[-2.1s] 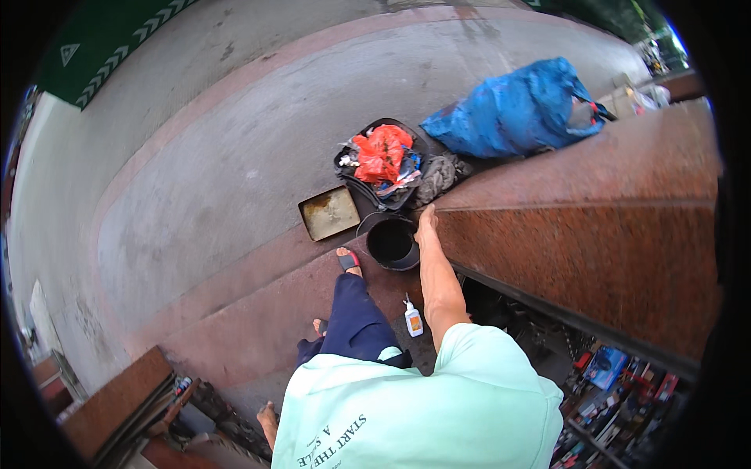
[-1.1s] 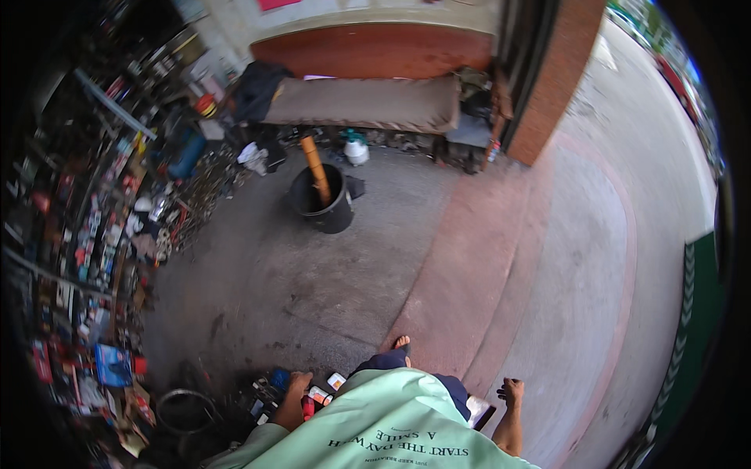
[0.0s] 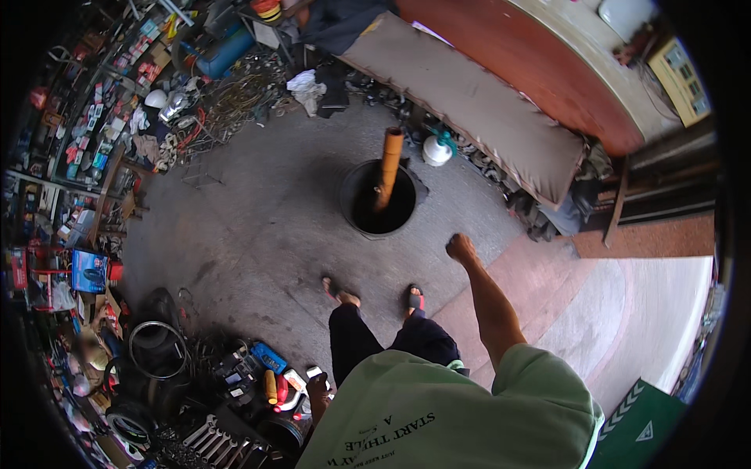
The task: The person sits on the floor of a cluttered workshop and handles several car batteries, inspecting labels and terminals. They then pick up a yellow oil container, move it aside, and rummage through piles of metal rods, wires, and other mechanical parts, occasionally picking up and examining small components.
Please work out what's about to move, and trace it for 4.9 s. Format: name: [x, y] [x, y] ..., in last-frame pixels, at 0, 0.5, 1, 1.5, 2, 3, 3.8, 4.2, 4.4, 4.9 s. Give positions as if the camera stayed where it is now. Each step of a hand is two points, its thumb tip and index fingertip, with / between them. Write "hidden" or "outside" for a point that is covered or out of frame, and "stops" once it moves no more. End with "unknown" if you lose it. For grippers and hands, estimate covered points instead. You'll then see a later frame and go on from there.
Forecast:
bundle of white and black rags: [315, 91] [315, 91] [315, 91] [315, 91] [315, 91] [305, 96] [267, 128] stops
left hand: [324, 374]/[325, 375] [252, 345]/[254, 349] [208, 229]/[212, 234] [199, 147]/[201, 150] [217, 85]/[218, 89] [263, 96]/[268, 89] [254, 127]/[270, 127] [255, 132]/[271, 126] stops
right hand: [449, 246]/[451, 246] [362, 225]/[367, 224] [353, 189]/[357, 192] [293, 79]/[300, 82] [311, 120]/[315, 124] [304, 92]/[312, 85] [283, 122]/[287, 124] [316, 104]/[317, 100] [318, 105]/[319, 101] [305, 90]/[309, 85]

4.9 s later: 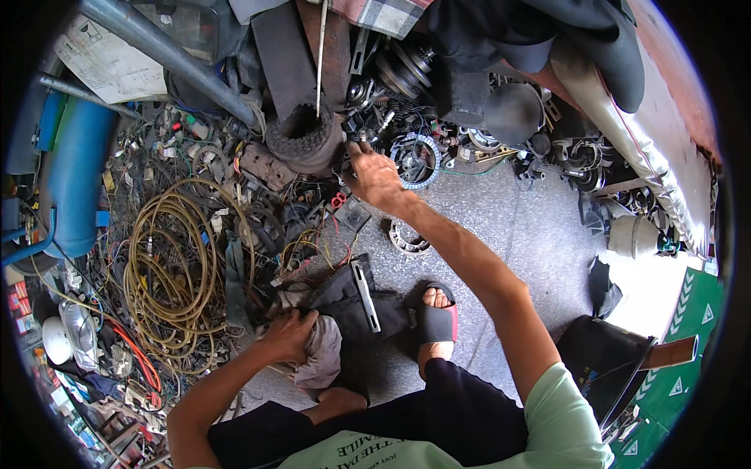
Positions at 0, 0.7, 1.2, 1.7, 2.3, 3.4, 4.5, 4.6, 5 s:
ring of metal brake shoes: [410, 236] [410, 236] [410, 236] [410, 236] [410, 236] [398, 238] [380, 213] [378, 133] [386, 38]
star-shaped metal clutch plate: [351, 171] [398, 221] [407, 233] [407, 233] [407, 233] [398, 231] [391, 208] [393, 132] hidden
black metal bracket part: [527, 170] [527, 170] [527, 170] [527, 170] [518, 191] [422, 231] [398, 201] hidden hidden
left hand: [299, 358]/[313, 311] [299, 358]/[311, 313] [295, 356]/[309, 309] [293, 359]/[303, 310] [297, 359]/[306, 315] [309, 359]/[315, 314] [318, 351]/[322, 311] stops
right hand: [348, 175]/[352, 150] [385, 230]/[399, 211] [313, 246]/[331, 212] [474, 188]/[480, 181] [511, 188]/[512, 194] [402, 261]/[389, 234] [381, 230]/[382, 203] [378, 154]/[386, 123] [391, 52]/[391, 25]

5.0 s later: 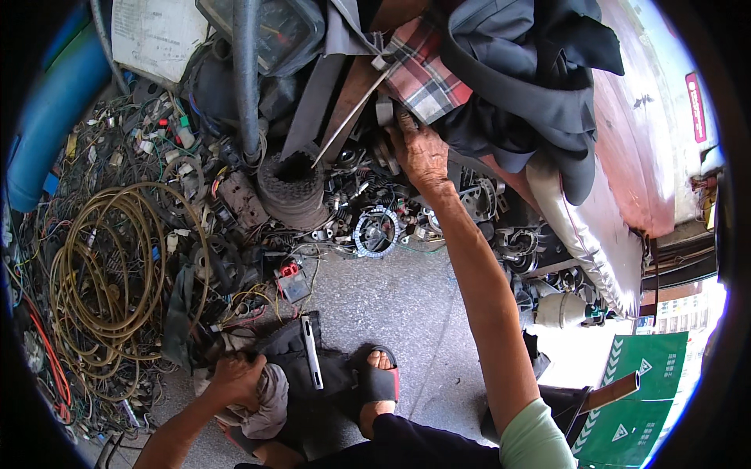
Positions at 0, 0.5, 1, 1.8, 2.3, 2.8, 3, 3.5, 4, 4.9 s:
bundle of white and black rags: [270, 379] [271, 380] [271, 381] [269, 380] [270, 382] [271, 383] [269, 383] [269, 387] [312, 339] [303, 328]
left hand: [251, 405]/[257, 365] [253, 405]/[259, 366] [255, 406]/[260, 368] [254, 402]/[260, 362] [251, 406]/[254, 364] [246, 407]/[246, 363] [244, 409]/[242, 363] [240, 405]/[241, 357] [304, 332]/[323, 284] [293, 328]/[308, 282]
right hand: [389, 129]/[397, 104] [417, 127]/[428, 111] [405, 138]/[409, 114] [355, 163]/[355, 138] [351, 163]/[356, 148] [377, 129]/[381, 111] [362, 140]/[360, 120] [342, 185]/[346, 154] [429, 333]/[433, 331] [418, 238]/[422, 215]

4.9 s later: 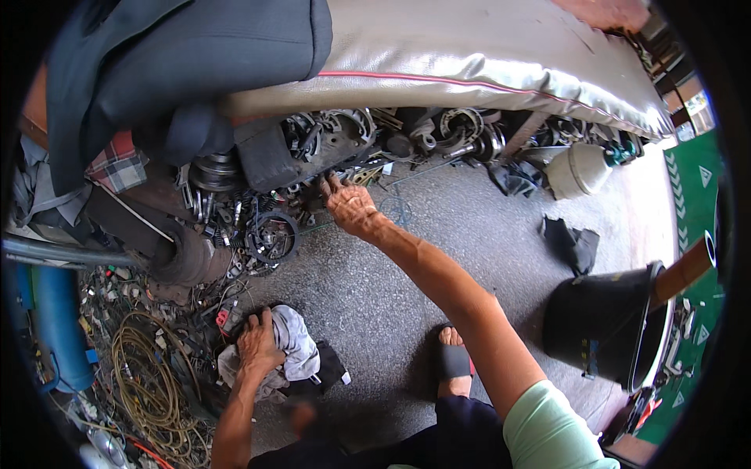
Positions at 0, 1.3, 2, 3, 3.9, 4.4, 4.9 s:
curved metal brake shoes: [337, 182] [359, 284] [359, 284] [378, 253] hidden hidden hidden
white connector with green wire: hidden [312, 209] [323, 253] stops
right hand: [337, 205]/[326, 181] [319, 231]/[309, 216] [314, 229]/[305, 207] [394, 261]/[392, 255] [486, 88]/[496, 89] [508, 95]/[523, 85] [503, 99]/[514, 90]

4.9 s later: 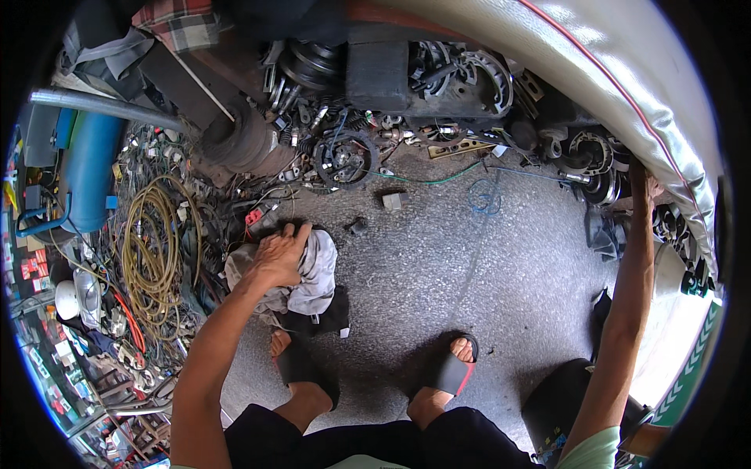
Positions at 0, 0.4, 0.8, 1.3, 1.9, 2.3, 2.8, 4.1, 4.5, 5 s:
bundle of white and black rags: [296, 277] [293, 271] [292, 274] [300, 267] [301, 295] [300, 297] stops
blue-gray toothed clutch ring: [346, 159] [346, 159] [346, 159] [346, 159] [346, 159] [380, 172] [372, 189] [329, 126] stops
dark gray crumpled rag: [607, 232] [607, 232] [597, 249] [574, 285] [575, 293] stops
small metal lever part: hidden hidden hidden hidden hidden hidden hidden [377, 154] [408, 162] [383, 177]
left hand: [290, 273]/[307, 226] [292, 275]/[302, 220] [284, 271]/[298, 216] [290, 268]/[304, 216] [313, 292]/[333, 256] [316, 293]/[328, 260] [313, 292]/[328, 258] [311, 294]/[328, 255] stops
right hand: [636, 152]/[648, 151] [609, 197]/[611, 200] [582, 252]/[588, 243] [565, 264]/[572, 261] [356, 190]/[360, 195] [361, 185]/[359, 174] [390, 185]/[396, 180] [367, 140]/[369, 141] [395, 170]/[395, 146] [389, 175]/[387, 176]

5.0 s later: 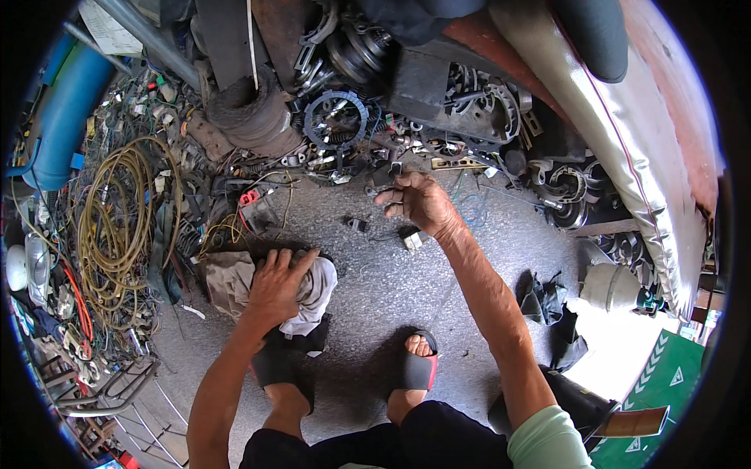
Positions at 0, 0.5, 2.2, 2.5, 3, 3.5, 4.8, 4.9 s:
bundle of white and black rags: [277, 293] [282, 288] [287, 288] [283, 286] [280, 289] [282, 289] [313, 296] [315, 293]
small black switch: [357, 224] [357, 224] [357, 224] [380, 212] [494, 97] hidden hidden hidden
small metal lever part: [390, 178] [454, 145] hidden hidden hidden hidden hidden hidden
left hand: [290, 296]/[314, 251] [288, 299]/[310, 250] [291, 294]/[318, 246] [288, 298]/[314, 249] [290, 295]/[316, 248] [291, 293]/[318, 248] [327, 386]/[311, 362] [322, 414]/[306, 392]
right hand: [397, 176]/[393, 178] [467, 146]/[449, 154] [380, 214]/[383, 212] [373, 227]/[369, 211] [485, 91]/[491, 82] [487, 94]/[492, 91] [316, 320]/[276, 306] [319, 316]/[278, 308]

